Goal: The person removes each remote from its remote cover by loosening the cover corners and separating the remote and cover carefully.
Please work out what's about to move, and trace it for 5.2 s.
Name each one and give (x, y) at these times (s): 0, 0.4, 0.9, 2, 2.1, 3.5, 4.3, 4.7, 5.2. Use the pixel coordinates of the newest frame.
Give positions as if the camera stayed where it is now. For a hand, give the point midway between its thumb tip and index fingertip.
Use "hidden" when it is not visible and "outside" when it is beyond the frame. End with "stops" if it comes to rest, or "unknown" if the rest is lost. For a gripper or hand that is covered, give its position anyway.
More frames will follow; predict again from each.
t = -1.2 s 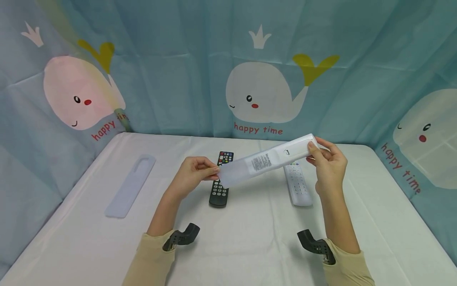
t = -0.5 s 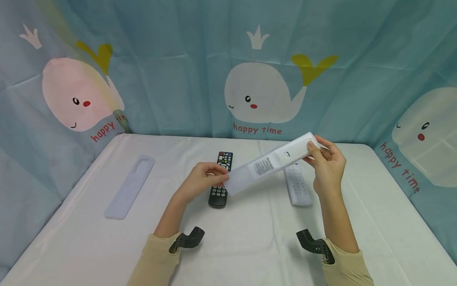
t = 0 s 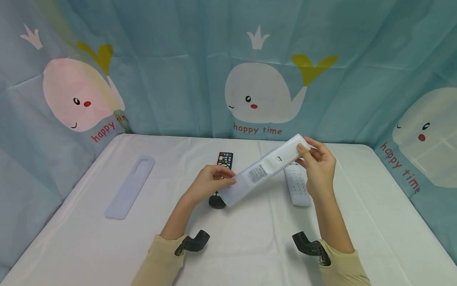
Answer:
white remote control: (275, 160) (270, 162) (271, 161) (280, 155) (280, 155) (266, 161) (275, 156) (278, 154) (288, 151)
translucent silicone remote cover: (247, 180) (243, 182) (242, 181) (240, 178) (239, 178) (230, 188) (229, 188) (227, 187) (215, 183)
left hand: (230, 180) (231, 178) (229, 176) (224, 175) (223, 175) (228, 178) (227, 177) (225, 177) (215, 173)
right hand: (299, 141) (294, 142) (294, 140) (305, 139) (306, 139) (288, 142) (300, 139) (304, 138) (316, 137)

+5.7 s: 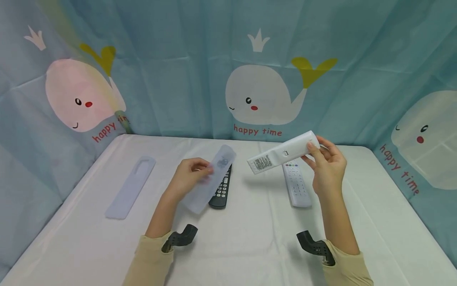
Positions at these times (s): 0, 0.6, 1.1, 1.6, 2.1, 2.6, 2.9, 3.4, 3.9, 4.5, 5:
white remote control: (283, 153) (276, 155) (275, 155) (273, 155) (272, 157) (269, 157) (268, 157) (268, 158) (269, 158) (265, 161) (263, 167)
translucent silicone remote cover: (210, 180) (194, 178) (184, 180) (172, 184) (165, 185) (162, 185) stops
left hand: (206, 170) (189, 168) (178, 170) (165, 173) (156, 176) (150, 177) (149, 178) stops
right hand: (308, 139) (299, 141) (294, 143) (289, 145) (284, 147) (278, 151) (275, 153) (268, 159) (269, 160) (264, 169) (261, 184)

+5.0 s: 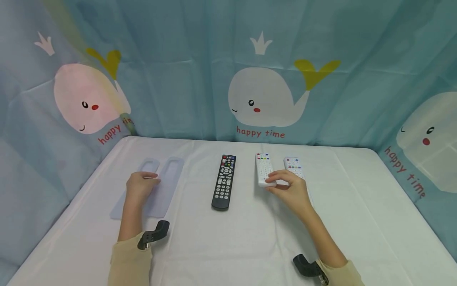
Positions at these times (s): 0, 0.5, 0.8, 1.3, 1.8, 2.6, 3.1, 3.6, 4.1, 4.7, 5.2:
white remote control: (265, 169) (263, 174) (262, 177) stops
left hand: (150, 180) (148, 178) (148, 178) (149, 176) (155, 166) (172, 153) (185, 152) (211, 149) (233, 150) (256, 153) (274, 157)
right hand: (263, 186) (261, 196) (261, 200) (262, 205) (263, 202) (276, 179) (287, 167) (298, 157) (306, 152) (312, 155) (316, 156)

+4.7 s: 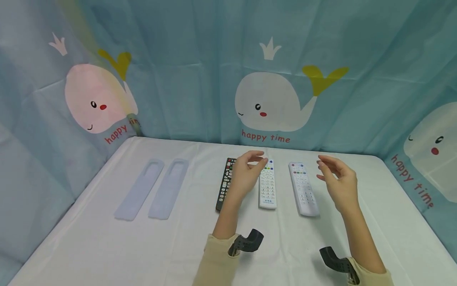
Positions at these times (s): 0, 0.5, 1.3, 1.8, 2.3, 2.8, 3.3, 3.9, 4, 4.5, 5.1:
white remote in translucent cover: (303, 188) (303, 188) (303, 188) (303, 188) (305, 189) (307, 188) (307, 185) (308, 184) (308, 183) (309, 182) (309, 175)
left hand: (262, 157) (280, 161) (291, 175) (293, 183) (295, 192) (296, 192) (295, 189) (294, 186) (294, 185) (293, 182) (294, 174)
right hand: (318, 161) (322, 162) (317, 167) (311, 177) (307, 184) (307, 183) (308, 181) (308, 179) (308, 179) (309, 177) (313, 170)

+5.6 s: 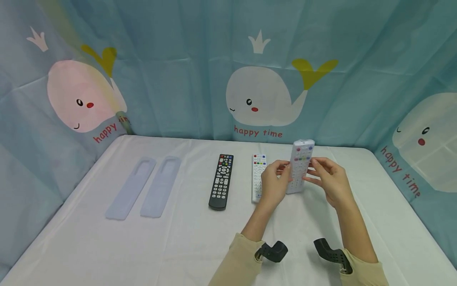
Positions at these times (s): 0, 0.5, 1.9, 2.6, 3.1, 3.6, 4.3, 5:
white remote in translucent cover: (299, 167) (304, 169) (296, 176) (296, 179) stops
left hand: (288, 165) (288, 165) (286, 169) (288, 164) (290, 160) (291, 157) (294, 156) (296, 156)
right hand: (308, 160) (304, 165) (301, 164) (300, 161) (301, 159) (300, 153) stops

